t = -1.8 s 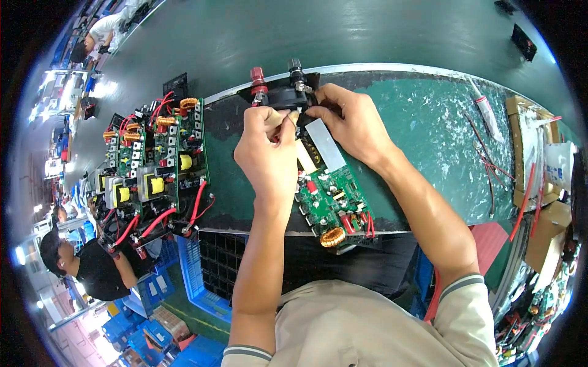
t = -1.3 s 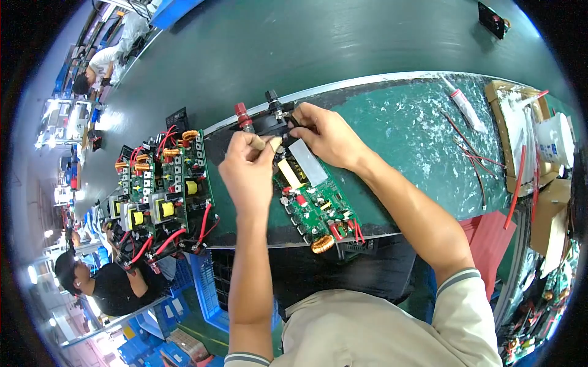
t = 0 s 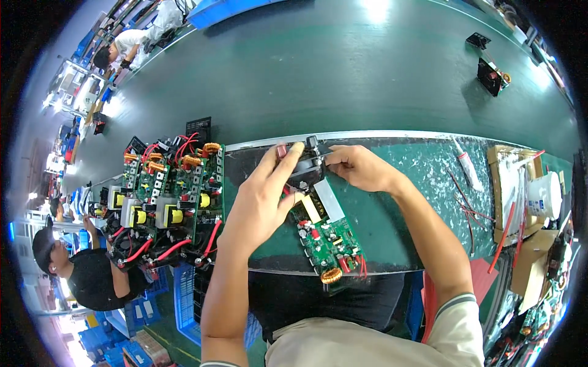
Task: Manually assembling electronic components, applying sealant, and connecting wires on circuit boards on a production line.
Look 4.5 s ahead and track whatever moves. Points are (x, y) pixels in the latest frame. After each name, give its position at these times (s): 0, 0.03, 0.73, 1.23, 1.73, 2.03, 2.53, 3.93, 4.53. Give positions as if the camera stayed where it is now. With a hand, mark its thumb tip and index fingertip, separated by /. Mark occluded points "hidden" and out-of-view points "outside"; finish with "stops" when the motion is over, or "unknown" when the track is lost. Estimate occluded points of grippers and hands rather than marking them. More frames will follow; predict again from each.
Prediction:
black fan panel with terminals: (305, 168) (304, 169) (336, 147) (334, 147) (334, 147) (336, 146) (334, 147) (337, 151) (327, 156)
left hand: (299, 186)/(300, 144) (298, 191)/(302, 148) (319, 157)/(330, 134) (324, 156)/(334, 131) (318, 155)/(331, 130) (324, 155)/(334, 130) (323, 155)/(332, 130) (313, 198)/(341, 161) (311, 196)/(333, 164)
right hand: (335, 170)/(325, 166) (334, 169)/(324, 166) (350, 178)/(348, 175) (352, 177)/(351, 176) (351, 179)/(348, 178) (351, 174)/(347, 170) (350, 170)/(345, 165) (341, 170)/(339, 162) (338, 172)/(333, 166)

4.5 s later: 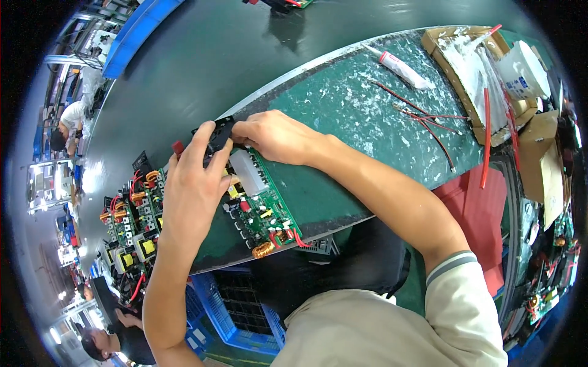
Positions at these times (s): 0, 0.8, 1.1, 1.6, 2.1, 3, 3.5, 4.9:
green circuit board with heatsink: (255, 197) (255, 197) (255, 197) (255, 197) (255, 197) (255, 197) (255, 197) (262, 183)
black vented socket panel: (318, 248) (318, 248) (318, 248) (318, 248) (318, 248) (318, 248) (318, 248) (334, 251)
white and pink sealant tube: (402, 70) (402, 70) (402, 70) (402, 70) (383, 56) (329, 121) (289, 151) (426, 66)
left hand: (227, 180)/(226, 141) (226, 179)/(225, 143) (227, 179)/(229, 143) (233, 172)/(235, 135) (271, 145)/(224, 91) (242, 179)/(240, 132) (241, 186)/(237, 141) (200, 140)/(210, 121)
right hand: (249, 143)/(241, 139) (250, 141)/(242, 137) (252, 137)/(247, 137) (252, 124)/(252, 112) (385, 66)/(385, 48) (343, 108)/(323, 109) (296, 138)/(284, 141) (433, 60)/(442, 59)

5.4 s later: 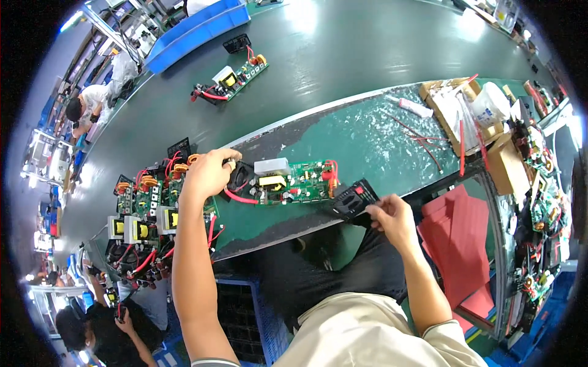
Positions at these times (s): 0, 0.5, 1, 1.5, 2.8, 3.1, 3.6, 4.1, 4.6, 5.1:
black vented socket panel: (355, 200) (383, 161) (383, 161) (383, 161) (383, 161) (383, 161) (383, 161) (383, 161) (383, 161) (387, 165)
thin red and black wire: hidden hidden (411, 62) (403, 103) (313, 163) (306, 172) (305, 173) (297, 161) (310, 167) (309, 174)
left hand: (228, 164)/(234, 154) (235, 206)/(225, 183) (256, 242)/(250, 225) (302, 212)/(298, 197) (292, 215)/(285, 192) (305, 222)/(295, 190) (302, 216)/(290, 186) (299, 207)/(288, 181) (296, 173)/(299, 160) (317, 179)/(319, 169)
right hand: (368, 207)/(373, 208) (405, 132)/(408, 121) (422, 66)/(421, 65) (415, 94)/(413, 87) (304, 173)/(301, 168) (301, 179)/(296, 174) (302, 179)/(298, 174) (295, 170)/(296, 165) (323, 166)/(323, 166) (384, 185)/(403, 150)

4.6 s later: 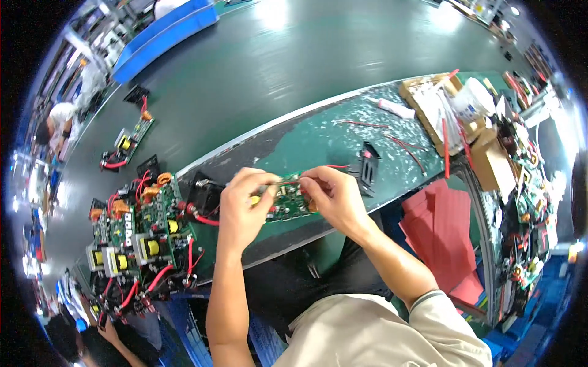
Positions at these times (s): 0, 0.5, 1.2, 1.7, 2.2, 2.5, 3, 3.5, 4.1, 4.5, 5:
black vented socket panel: (368, 169) (370, 172) (356, 150) (359, 141) (368, 155) (326, 159) (324, 158) (322, 159) (322, 159) (322, 159) (315, 166)
thin red and black wire: (288, 182) (286, 190) (283, 189) (285, 189) (295, 192) (302, 189) (298, 199) stops
left hand: (273, 189)/(276, 175) (296, 194)/(297, 183) (292, 189)/(294, 176) (296, 190)/(297, 176) (304, 195)/(306, 182) (304, 192)/(309, 178) (300, 190)/(307, 178) (298, 191)/(305, 179) stops
right hand: (302, 179)/(301, 179) (368, 193)/(388, 157) (360, 159)/(365, 150) (380, 148)/(385, 138) (364, 175)/(370, 164) (329, 185)/(327, 170) (326, 185)/(322, 178) (326, 186)/(323, 173) (326, 186)/(322, 177) (324, 184)/(321, 176) (321, 188)/(320, 168)

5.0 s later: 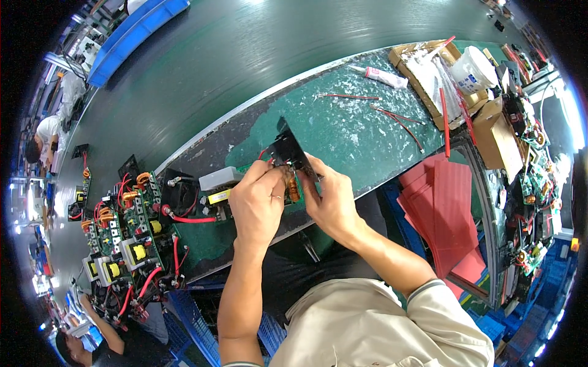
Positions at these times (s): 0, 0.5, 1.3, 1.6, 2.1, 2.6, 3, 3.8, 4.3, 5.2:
green circuit board with heatsink: (287, 193) (287, 193) (287, 193) (287, 193) (287, 193) (287, 193) (287, 193) (256, 186) stops
black vented socket panel: (292, 150) (298, 126) (303, 132) (300, 127) (294, 128) (290, 132) (292, 142) (281, 108) stops
thin red and black wire: (277, 188) (275, 171) (279, 169) (282, 164) (280, 157) (280, 157) (280, 165) (255, 160) stops
left hand: (277, 179)/(281, 169) (276, 183)/(282, 168) (279, 171)/(280, 162) (283, 166)/(284, 156) (269, 163)/(274, 152) (274, 162)/(277, 150) (269, 167)/(274, 157) (266, 209)/(240, 163) (277, 208)/(243, 166) (314, 264)/(308, 252)
right hand: (302, 174)/(299, 152) (315, 167)/(328, 172) (316, 152)/(333, 136) (318, 149)/(321, 126) (303, 156)/(301, 145) (300, 161)/(298, 134) (300, 173)/(297, 137) (294, 199)/(282, 149) (294, 200)/(284, 152) (433, 162)/(458, 141)

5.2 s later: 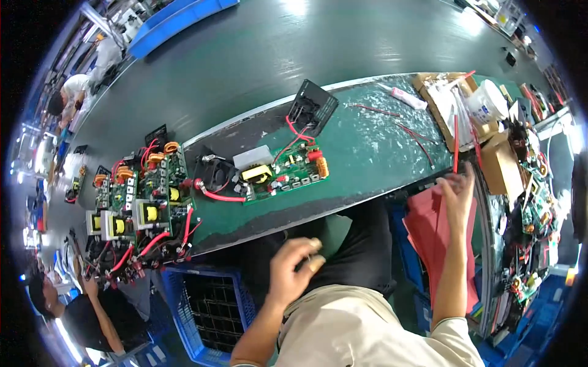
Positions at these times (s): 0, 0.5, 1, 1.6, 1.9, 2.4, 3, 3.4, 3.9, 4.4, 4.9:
left hand: (319, 259)/(315, 246) (316, 270)/(313, 255) (298, 228)/(289, 216) (277, 195)/(275, 173) (275, 188)/(272, 174) (275, 187)/(271, 175) (260, 221)/(250, 211) (287, 232)/(283, 227) (290, 240)/(285, 232) (149, 189)/(146, 174) (273, 193)/(267, 175)
right hand: (438, 179)/(463, 162) (466, 118)/(468, 113) (462, 141)/(467, 134) (308, 190)/(299, 178) (287, 184)/(283, 178) (287, 183)/(284, 180) (381, 196)/(376, 188) (392, 204)/(389, 196) (357, 227)/(354, 217) (269, 333)/(249, 309) (321, 305)/(311, 300)

